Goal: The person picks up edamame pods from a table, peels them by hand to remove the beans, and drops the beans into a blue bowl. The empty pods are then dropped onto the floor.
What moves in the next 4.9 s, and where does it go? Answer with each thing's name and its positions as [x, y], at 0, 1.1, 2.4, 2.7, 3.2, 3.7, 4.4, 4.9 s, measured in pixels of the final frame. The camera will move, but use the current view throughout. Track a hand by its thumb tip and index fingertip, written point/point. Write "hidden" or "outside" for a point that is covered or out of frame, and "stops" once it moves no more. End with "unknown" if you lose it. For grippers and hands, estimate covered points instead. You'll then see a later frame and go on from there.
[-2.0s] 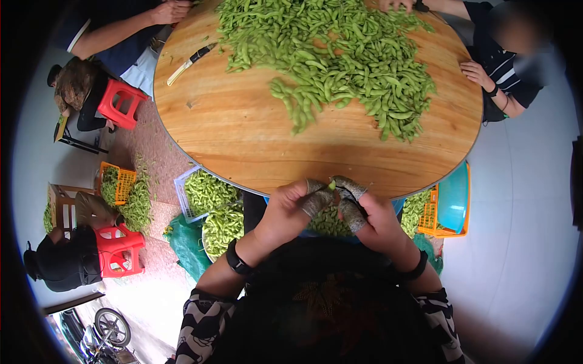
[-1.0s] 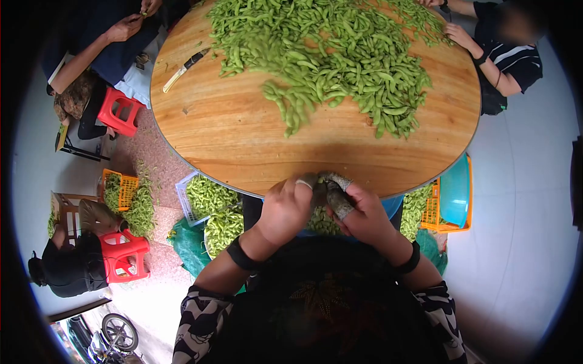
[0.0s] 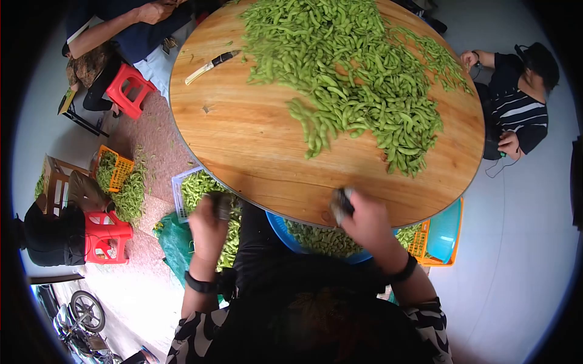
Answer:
small black-handled knife: [345, 202] [356, 213] [357, 216] [355, 216] [350, 210] [347, 225] [328, 140] [352, 201]
green edamame pod: hidden [341, 202] [345, 220] [340, 227] [322, 213] [301, 198] hidden hidden
left hand: [226, 201]/[222, 200] [338, 220]/[343, 217] [324, 235]/[333, 238] [323, 244]/[333, 239] [334, 232]/[332, 235] [278, 205]/[284, 209] [239, 194]/[231, 196] [322, 209]/[328, 208]
right hand: [334, 209]/[343, 198] [353, 226]/[345, 212] [351, 233]/[357, 217] [347, 231]/[354, 218] [343, 224]/[339, 212] [341, 228]/[341, 217] [318, 148]/[330, 138] [346, 211]/[341, 195]

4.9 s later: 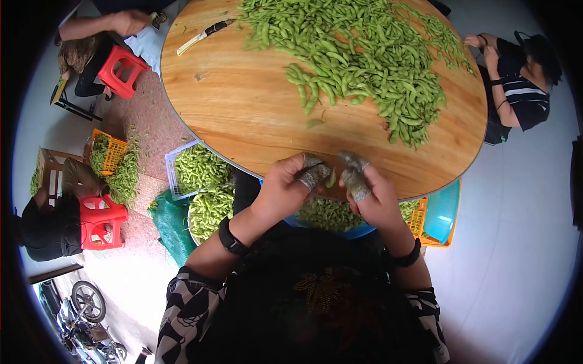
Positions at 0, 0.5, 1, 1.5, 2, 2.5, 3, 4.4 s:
small black-handled knife: [353, 168] [363, 177] [368, 169] [369, 193] [369, 197] [365, 188] [369, 188] hidden
green edamame pod: [331, 178] [337, 176] [344, 174] [351, 172] [351, 183] [351, 185] [350, 175] hidden
left hand: [320, 177]/[327, 175] [320, 181]/[323, 174] [335, 195]/[333, 178] [340, 189]/[345, 190] [340, 195]/[342, 193] [345, 203]/[339, 187] [345, 186]/[347, 180] [319, 131]/[315, 127]
right hand: [346, 178]/[341, 161] [348, 184]/[360, 171] [354, 181]/[362, 178] [360, 204]/[356, 180] [360, 200]/[354, 177] [361, 198]/[350, 182] [363, 199]/[355, 175] [363, 313]/[371, 303]

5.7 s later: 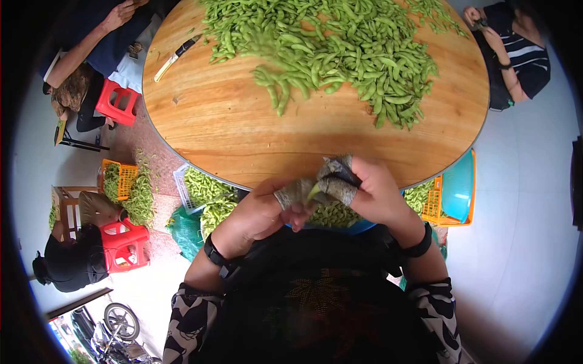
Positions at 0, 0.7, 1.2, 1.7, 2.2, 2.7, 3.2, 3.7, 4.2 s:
small black-handled knife: [343, 173] [333, 180] [334, 183] [351, 179] [338, 169] [351, 108] [349, 169] [348, 165] [338, 175]
green edamame pod: [314, 191] [317, 183] [318, 177] [330, 181] [205, 168] [260, 154] [317, 162] hidden hidden
green edamame pod: hidden hidden hidden hidden hidden hidden [327, 164] [313, 183] [308, 177]
left hand: [301, 187]/[316, 193] [301, 191]/[311, 176] [312, 187]/[306, 182] [314, 197]/[321, 198] [201, 179]/[200, 167] [253, 166]/[247, 146] [315, 179]/[320, 176] [226, 170]/[231, 162] [301, 197]/[306, 191]
right hand: [330, 183]/[324, 170] [335, 193]/[320, 165] [331, 195]/[319, 178] [342, 184]/[342, 163] [325, 178]/[329, 161] [346, 115]/[353, 100] [338, 181]/[333, 162] [328, 168]/[332, 169] [325, 188]/[319, 171]

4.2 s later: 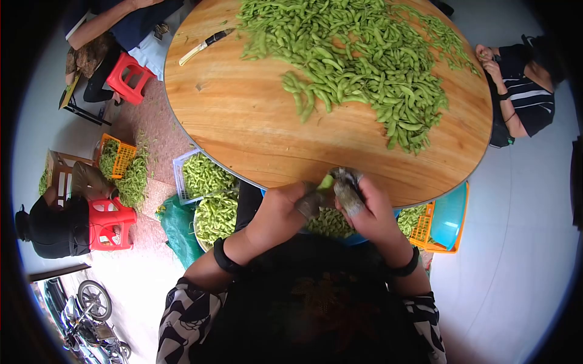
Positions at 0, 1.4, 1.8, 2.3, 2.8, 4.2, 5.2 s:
small black-handled knife: [353, 185] [361, 185] [364, 182] [363, 184] [354, 190] [359, 175] [357, 186]
green edamame pod: [325, 183] [339, 173] [347, 184] [349, 187] [344, 193] hidden hidden
green edamame pod: hidden hidden hidden hidden hidden [333, 145] [342, 182]
left hand: [316, 201]/[321, 196] [329, 192]/[333, 178] [338, 202]/[345, 204] [340, 199]/[339, 207] [321, 208]/[333, 214] [337, 160]/[344, 161] [338, 199]/[335, 195]
right hand: [340, 195]/[336, 179] [356, 196]/[349, 185] [355, 192]/[346, 180] [349, 194]/[349, 185] [339, 205]/[347, 183] [345, 179]/[349, 166] [352, 197]/[344, 183]

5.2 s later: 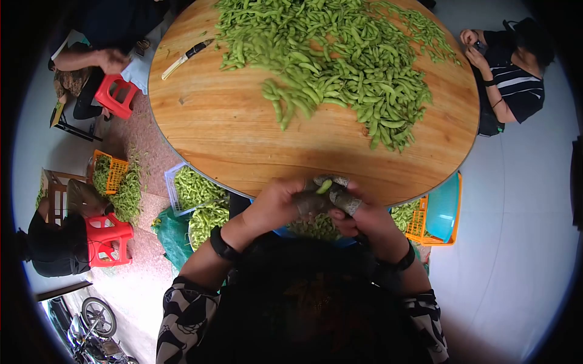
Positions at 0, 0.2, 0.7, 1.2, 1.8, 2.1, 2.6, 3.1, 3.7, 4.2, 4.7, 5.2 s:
small black-handled knife: [339, 189] [341, 187] [343, 194] [339, 209] [341, 200] [337, 186] [340, 181] [344, 177] [326, 191] [333, 196] [337, 201] [344, 204]
green edamame pod: [324, 187] [327, 180] [327, 196] [305, 189] [313, 201] [317, 208] hidden hidden hidden hidden hidden hidden
green edamame pod: hidden hidden hidden hidden hidden hidden hidden [316, 176] [309, 181] [315, 193] [322, 194] [311, 193]
left hand: [320, 203]/[318, 200] [315, 196]/[307, 192] [310, 213]/[319, 203] [293, 204]/[295, 199] [308, 202]/[313, 200] [310, 202]/[313, 209] [165, 185]/[164, 188] [300, 199]/[306, 187] [306, 201]/[309, 197] [310, 204]/[308, 200] [307, 208]/[318, 198] [299, 212]/[306, 197]
right hand: [335, 201]/[326, 188] [336, 196]/[328, 184] [331, 209]/[337, 189] [330, 209]/[340, 196] [325, 201]/[331, 186] [326, 200]/[320, 190] [304, 119]/[313, 114] [330, 183]/[328, 165] [326, 210]/[318, 209] [328, 203]/[315, 197] [336, 214]/[328, 207] [334, 211]/[338, 194]

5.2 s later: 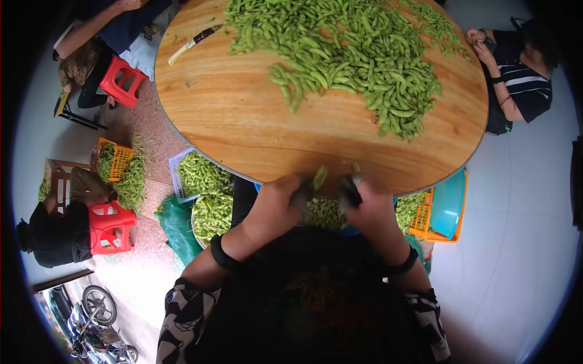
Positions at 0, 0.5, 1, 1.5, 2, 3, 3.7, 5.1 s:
small black-handled knife: [352, 191] [344, 199] [359, 170] [356, 104] [354, 150] [346, 188] [363, 181] [350, 178]
green edamame pod: [319, 178] [330, 183] [263, 164] hidden hidden hidden hidden hidden
green edamame pod: hidden hidden hidden hidden hidden [332, 184] [333, 177] [253, 157]
left hand: [306, 197]/[313, 182] [317, 193]/[322, 190] [244, 175]/[251, 166] [186, 198]/[180, 189] [300, 171]/[308, 158] [322, 197]/[325, 188] [318, 199]/[325, 201] [243, 177]/[249, 172]
right hand: [342, 198]/[346, 180] [324, 208]/[330, 188] [355, 179]/[360, 163] [352, 109]/[357, 99] [339, 159]/[344, 145] [342, 197]/[334, 193] [343, 193]/[343, 169] [334, 193]/[334, 180]

